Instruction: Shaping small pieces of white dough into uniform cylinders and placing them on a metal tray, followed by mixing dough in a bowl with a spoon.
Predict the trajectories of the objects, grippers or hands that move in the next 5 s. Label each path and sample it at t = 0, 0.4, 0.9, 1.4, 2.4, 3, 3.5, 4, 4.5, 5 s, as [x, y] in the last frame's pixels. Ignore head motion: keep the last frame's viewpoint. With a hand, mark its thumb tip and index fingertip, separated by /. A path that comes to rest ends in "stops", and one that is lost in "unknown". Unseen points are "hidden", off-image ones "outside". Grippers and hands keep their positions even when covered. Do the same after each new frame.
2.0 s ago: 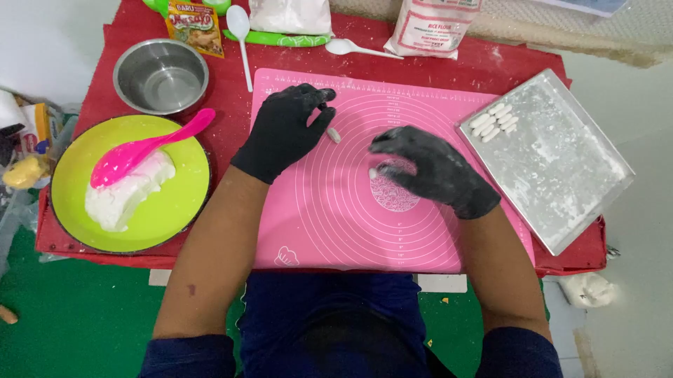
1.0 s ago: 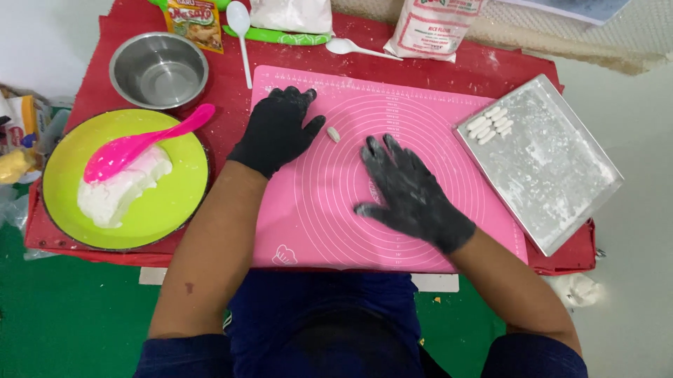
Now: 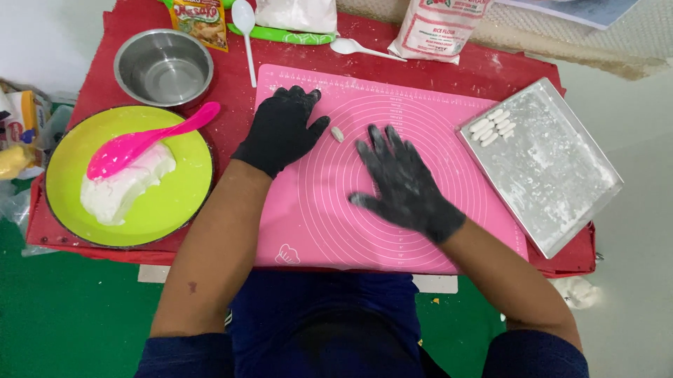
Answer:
small white dough piece: hidden hidden [371, 149] [385, 189] [374, 163] hidden hidden [383, 175] [379, 173] [512, 136]
right hand: [350, 201]/[359, 142] [379, 257]/[388, 193] [350, 167]/[358, 107] [382, 257]/[381, 195] [368, 205]/[371, 145] [370, 237]/[377, 174] [357, 195]/[361, 136] [403, 217]/[404, 195] [389, 202]/[377, 185] [504, 139]/[517, 126]

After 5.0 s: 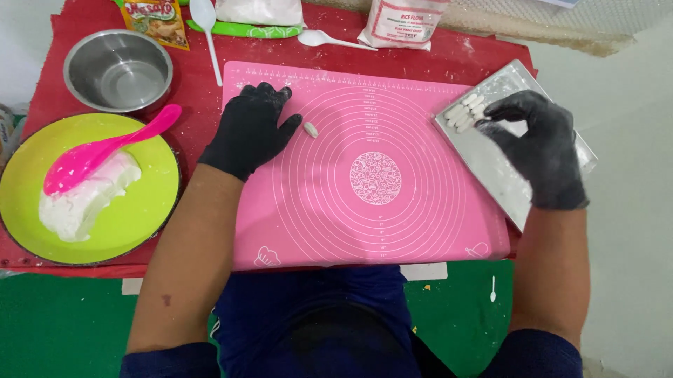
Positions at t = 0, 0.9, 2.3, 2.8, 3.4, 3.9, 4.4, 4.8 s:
small white dough piece: [483, 121] [473, 131] stops
small white dough piece: [311, 129] [311, 129] [311, 129] [311, 129] [310, 130] [323, 130] [329, 131] [330, 130]
left hand: [298, 117]/[286, 90] [301, 119]/[286, 90] [302, 120]/[287, 90] [301, 119]/[288, 91] [294, 116]/[288, 94] [348, 149]/[349, 130] [335, 138]/[334, 128] [333, 133]/[334, 127]
right hand: [475, 124]/[487, 110] [485, 133]/[483, 121] [496, 117]/[491, 109] [516, 109]/[508, 99] [322, 151]/[302, 139] [336, 143]/[328, 132] [340, 144]/[335, 133] [340, 144]/[334, 130]

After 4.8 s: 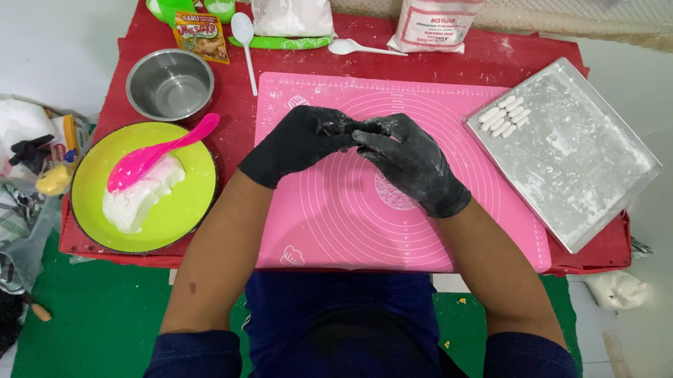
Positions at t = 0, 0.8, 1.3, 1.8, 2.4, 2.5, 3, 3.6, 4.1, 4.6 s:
small white dough piece: [355, 134] [356, 140] [355, 123] hidden hidden hidden [357, 161] hidden hidden [365, 151]
left hand: [356, 137]/[357, 131] [356, 141]/[356, 141] [354, 125]/[355, 112] [358, 146]/[360, 134] [341, 132]/[337, 115] [341, 131]/[339, 114] [341, 133]/[340, 115] [339, 130]/[336, 118] [338, 131]/[336, 122] [343, 124]/[344, 115]
right hand: [362, 148]/[356, 135] [359, 148]/[360, 137] [408, 138]/[409, 125] [359, 151]/[355, 138] [368, 161]/[357, 157] [367, 166]/[354, 161] [356, 164]/[352, 160] [354, 159]/[350, 157] [358, 163]/[355, 156] [363, 151]/[358, 141]

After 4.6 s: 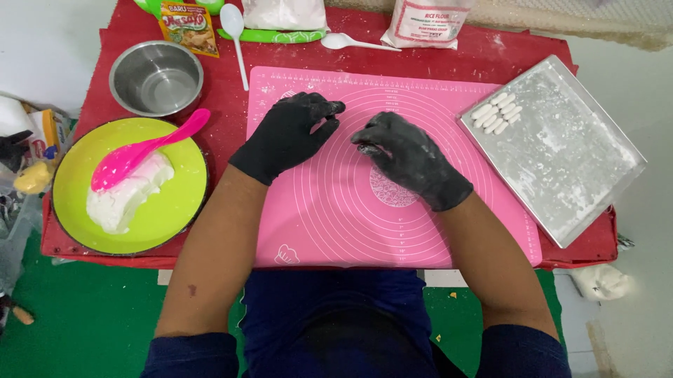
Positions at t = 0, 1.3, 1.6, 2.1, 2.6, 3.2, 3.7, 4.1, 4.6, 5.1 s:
small white dough piece: [361, 147] hidden hidden hidden [389, 145] [366, 185] [367, 179] [369, 174] [370, 167] [368, 180]
right hand: [359, 147]/[354, 138] [345, 147]/[328, 135] [343, 157]/[325, 149] [382, 132]/[379, 121] [378, 150]/[383, 138] [362, 191]/[363, 182] [364, 176]/[360, 167] [367, 167]/[367, 156] [366, 170]/[360, 167] [385, 171]/[383, 138]

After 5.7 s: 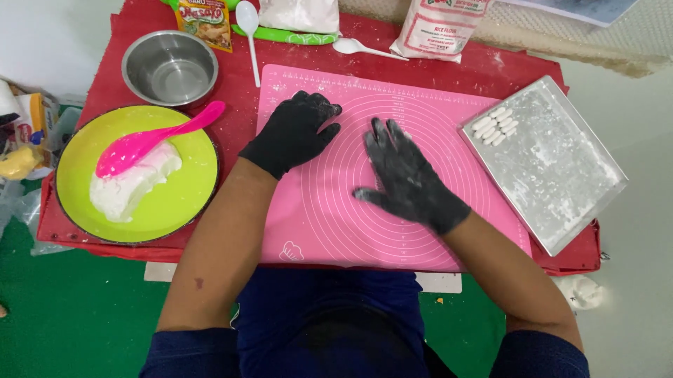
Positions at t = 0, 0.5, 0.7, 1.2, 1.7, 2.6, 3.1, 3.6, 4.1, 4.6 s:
small white dough piece: hidden hidden hidden hidden hidden [377, 187] [368, 165] hidden hidden hidden
right hand: [351, 193]/[362, 134] [379, 255]/[383, 190] [376, 253]/[383, 186] [338, 186]/[352, 126] [377, 264]/[383, 198] [375, 253]/[375, 188] [348, 198]/[361, 130] [371, 238]/[366, 165] [363, 228]/[364, 165] [363, 165]/[352, 155]

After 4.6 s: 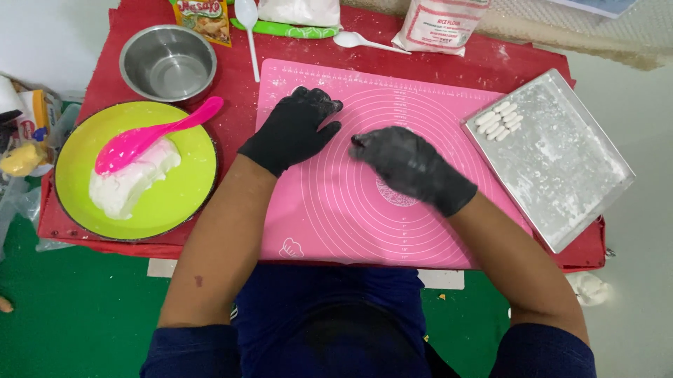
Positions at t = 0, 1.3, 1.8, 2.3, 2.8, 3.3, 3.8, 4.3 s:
small white dough lump: [409, 133] [409, 133] [409, 133] [409, 133] [409, 133] [409, 133] [391, 145] [371, 159]
right hand: [363, 161]/[352, 151] [535, 135]/[532, 126] [531, 135]/[528, 127] [534, 134]/[529, 124] [531, 133]/[529, 123] [477, 115]/[476, 100] [411, 124]/[402, 116] [369, 162]/[366, 151]

